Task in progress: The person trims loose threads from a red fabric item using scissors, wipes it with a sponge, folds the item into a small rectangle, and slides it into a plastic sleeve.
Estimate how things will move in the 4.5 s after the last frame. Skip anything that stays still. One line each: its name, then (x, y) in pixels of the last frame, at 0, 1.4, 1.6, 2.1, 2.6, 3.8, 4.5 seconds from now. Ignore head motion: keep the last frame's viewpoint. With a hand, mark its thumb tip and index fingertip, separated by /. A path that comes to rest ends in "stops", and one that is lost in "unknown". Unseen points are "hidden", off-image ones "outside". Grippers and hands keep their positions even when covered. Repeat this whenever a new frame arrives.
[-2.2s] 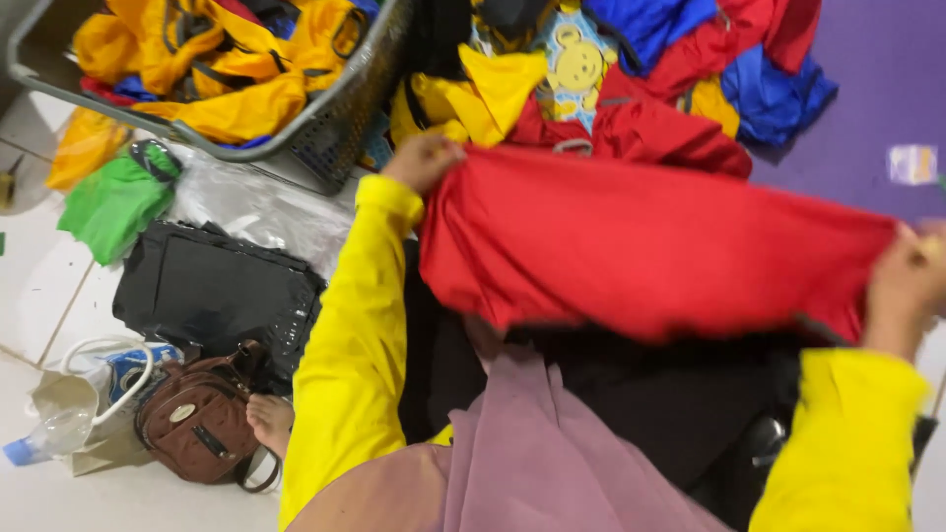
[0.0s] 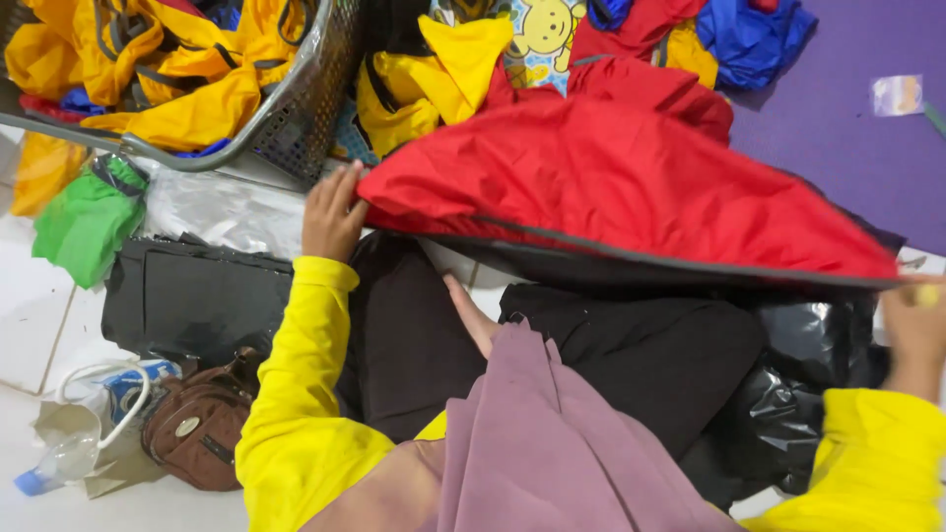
red fabric cover with gray trim: (613, 189) (600, 207) (608, 197) (599, 198) (600, 188) (627, 218) (620, 216)
yellow sponge: (927, 296) (643, 174) (556, 206) (486, 211) (436, 204) (711, 210) (830, 228)
left hand: (366, 201)/(366, 190) (561, 267)/(566, 251) (554, 260)/(562, 245) (521, 246)/(499, 228) (435, 205)/(402, 190) (625, 246)/(618, 190) (628, 249)/(610, 184)
right hand: (888, 280)/(916, 281) (632, 180)/(649, 162) (542, 221)/(552, 198) (486, 217)/(487, 199) (434, 202)/(437, 193) (700, 218)/(712, 211) (818, 218)/(845, 223)

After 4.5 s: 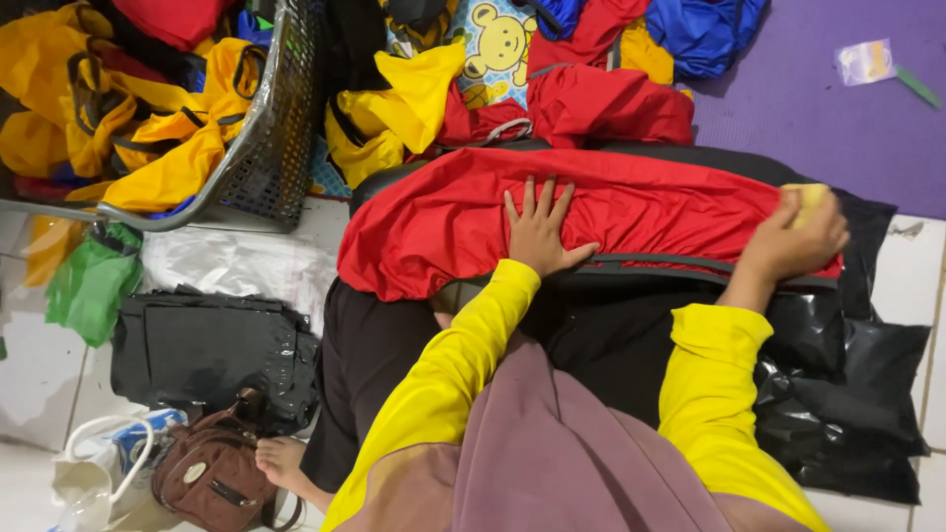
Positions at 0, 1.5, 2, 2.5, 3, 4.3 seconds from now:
red fabric cover with gray trim: (584, 214) (548, 211) (563, 204) (519, 205) (516, 209) (512, 214)
yellow sponge: (804, 202) (773, 254) (772, 250) (594, 267) (649, 211) (575, 216)
left hand: (597, 246)/(570, 183) (615, 211)/(611, 192) (672, 277)/(678, 233) (572, 290)/(579, 263) (601, 269)/(603, 238) (354, 236)/(333, 233)
right hand: (791, 193)/(819, 195) (800, 233)/(782, 250) (774, 234)/(809, 238) (589, 277)/(588, 258) (646, 218)/(658, 211) (560, 224)/(586, 218)

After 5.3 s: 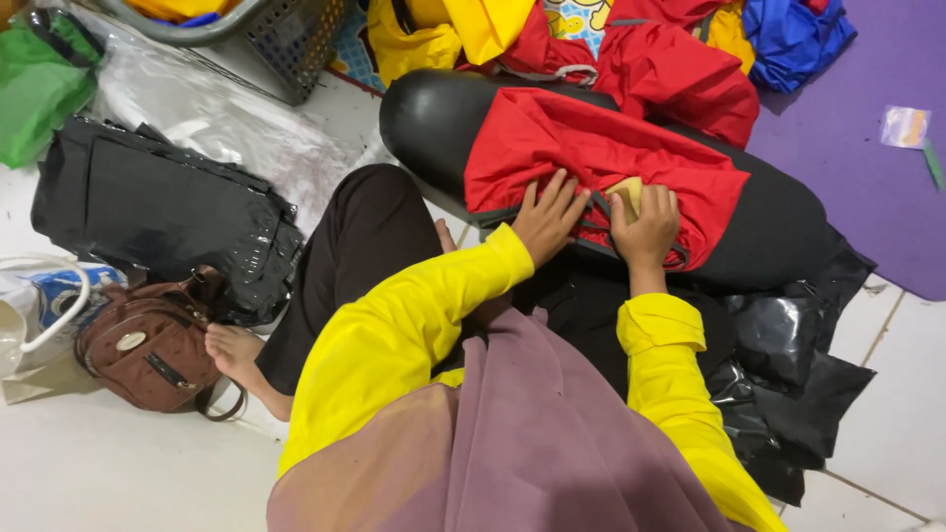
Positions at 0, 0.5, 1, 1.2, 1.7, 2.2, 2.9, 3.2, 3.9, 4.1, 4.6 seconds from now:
red fabric cover with gray trim: (603, 170) (597, 164) (607, 180) (591, 166) (603, 174) (607, 184) (598, 173) (585, 164) (577, 168) (577, 170) (568, 151)
yellow sponge: (625, 192) (657, 180) (532, 80) (498, 172) (569, 202) (706, 259) (688, 238) (617, 204) (621, 166) (730, 164) (588, 217)
left hand: (565, 239)/(587, 189) (598, 259)/(608, 202) (579, 233)/(591, 204) (590, 250)/(581, 222) (583, 268)/(595, 214) (591, 264)/(601, 211) (593, 270)/(627, 241) (592, 272)/(592, 259) (601, 257)/(599, 218) (599, 258)/(597, 219) (593, 241)/(580, 189)
right hand: (609, 194)/(635, 200) (645, 184)/(661, 181) (524, 85)/(540, 76) (492, 187)/(510, 179) (578, 218)/(588, 207) (669, 248)/(711, 262) (650, 230)/(687, 233) (582, 213)/(616, 185) (621, 171)/(642, 164) (730, 153)/(737, 162) (575, 217)/(595, 226)

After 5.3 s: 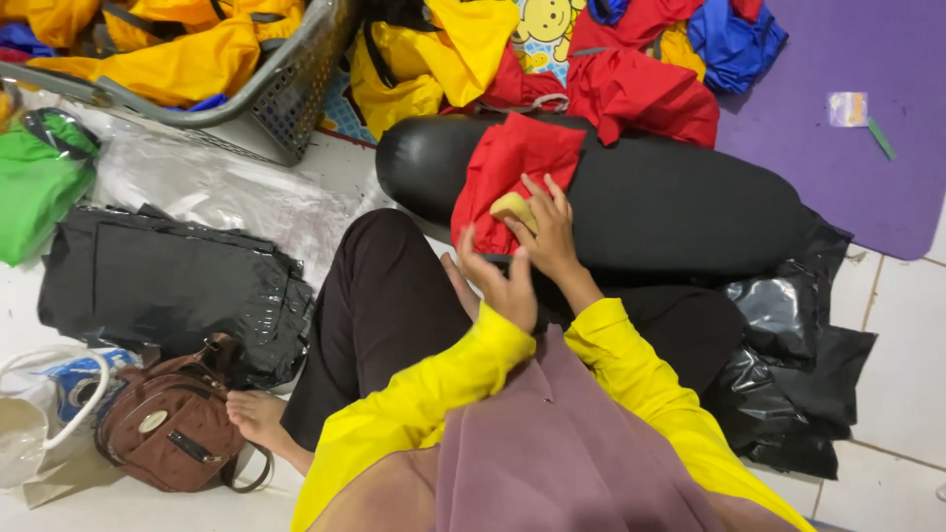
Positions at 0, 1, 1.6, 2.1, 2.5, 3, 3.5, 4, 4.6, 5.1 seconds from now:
red fabric cover with gray trim: (513, 174) (544, 174) (539, 183) (546, 202) (559, 198) (548, 207) (539, 198) (545, 204) stops
yellow sponge: (513, 210) (513, 197) (563, 176) (592, 201) (611, 217) (583, 274) (583, 201) (624, 204) (642, 178) (605, 184)
left hand: (531, 247)/(473, 223) (523, 223)/(492, 184) (519, 227)/(493, 187) (525, 213)/(490, 171) (540, 223)/(531, 192) (512, 236)/(522, 224) (517, 195)/(499, 170) (551, 222)/(549, 181) (536, 210)/(537, 175) (538, 213)/(535, 175)
right hand: (504, 218)/(520, 208) (519, 211)/(529, 197) (564, 188)/(584, 178) (558, 209)/(598, 203) (589, 219)/(596, 195) (566, 265)/(570, 247) (572, 207)/(576, 198) (604, 208)/(643, 199) (632, 174)/(657, 169) (596, 192)/(613, 192)

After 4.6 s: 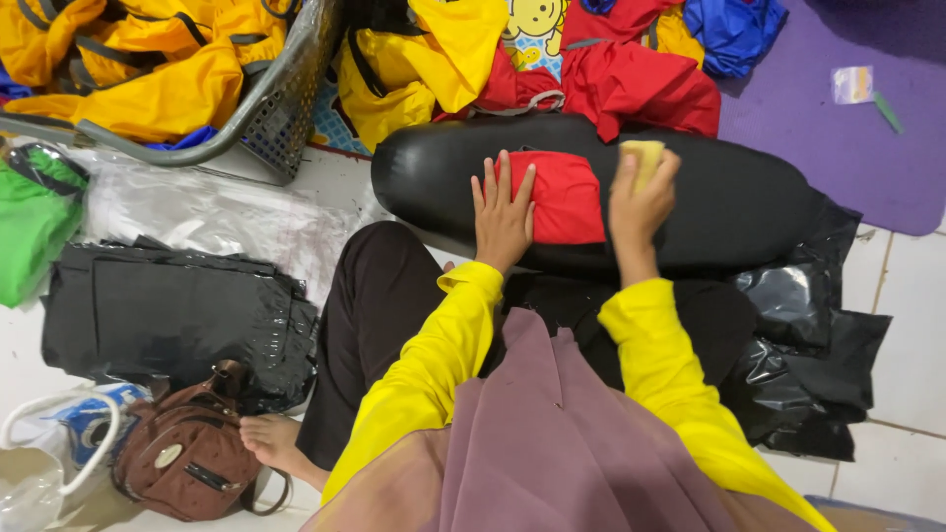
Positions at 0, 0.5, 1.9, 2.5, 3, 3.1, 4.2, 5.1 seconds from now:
red fabric cover with gray trim: (550, 197) (547, 198) (551, 205) (563, 210) (554, 190) (550, 198) (558, 199) (590, 244)
yellow sponge: (640, 161) (603, 169) (567, 196) (615, 194) (552, 199) (560, 178) (651, 175) (647, 184)
left hand: (533, 201)/(532, 165) (535, 204)/(530, 165) (536, 209)/(505, 168) (566, 215)/(551, 198) (562, 248)/(582, 241) (553, 250)/(578, 240) (562, 255)/(575, 244) (586, 253)/(545, 206)
right hand: (629, 157)/(656, 151) (594, 177)/(612, 176) (556, 206)/(585, 188) (596, 194)/(609, 199) (553, 217)/(566, 197) (565, 187)/(581, 183) (645, 171)/(661, 185) (617, 242)/(624, 218)

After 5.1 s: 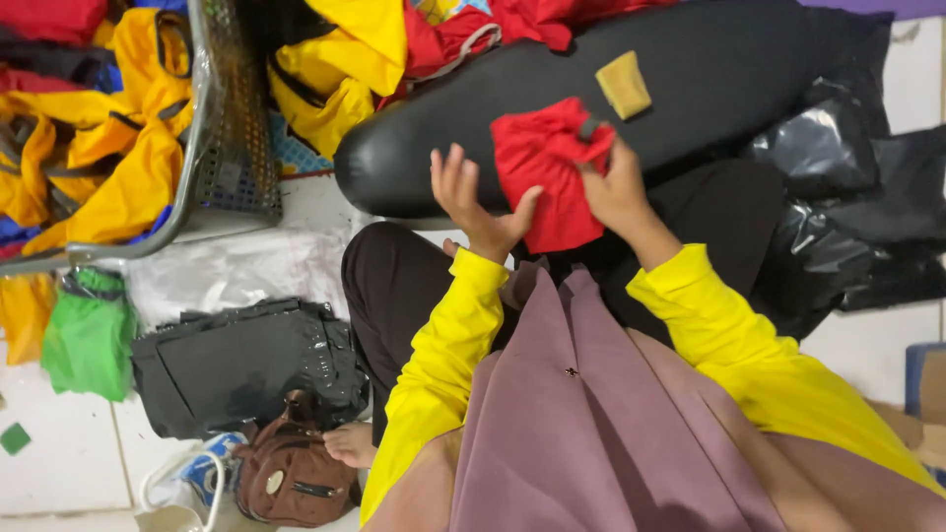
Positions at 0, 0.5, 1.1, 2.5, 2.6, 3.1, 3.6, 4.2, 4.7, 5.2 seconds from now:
red fabric cover with gray trim: (551, 173) (587, 191) (577, 194) (567, 199) (567, 195) (574, 197) (585, 192) stops
clear plastic sleeve: hidden hidden hidden (245, 189) (340, 130) (394, 107) (425, 134) (444, 168) (431, 127) (437, 53)
left hand: (541, 189)/(474, 161) (564, 212)/(553, 189) (263, 257)/(224, 248) (328, 171)/(325, 167) (420, 132)/(403, 122) (471, 158)/(465, 143) (451, 169)/(413, 132) (491, 177)/(476, 133) (458, 107)/(431, 72) (477, 168)/(435, 141)
right hand: (579, 159)/(576, 131) (608, 166)/(614, 149) (590, 173)/(591, 162) (580, 177)/(580, 165) (581, 173)/(579, 162) (582, 173)/(582, 164) (597, 160)/(585, 162) (607, 160)/(592, 157) (616, 165)/(602, 153) (620, 166)/(606, 157)

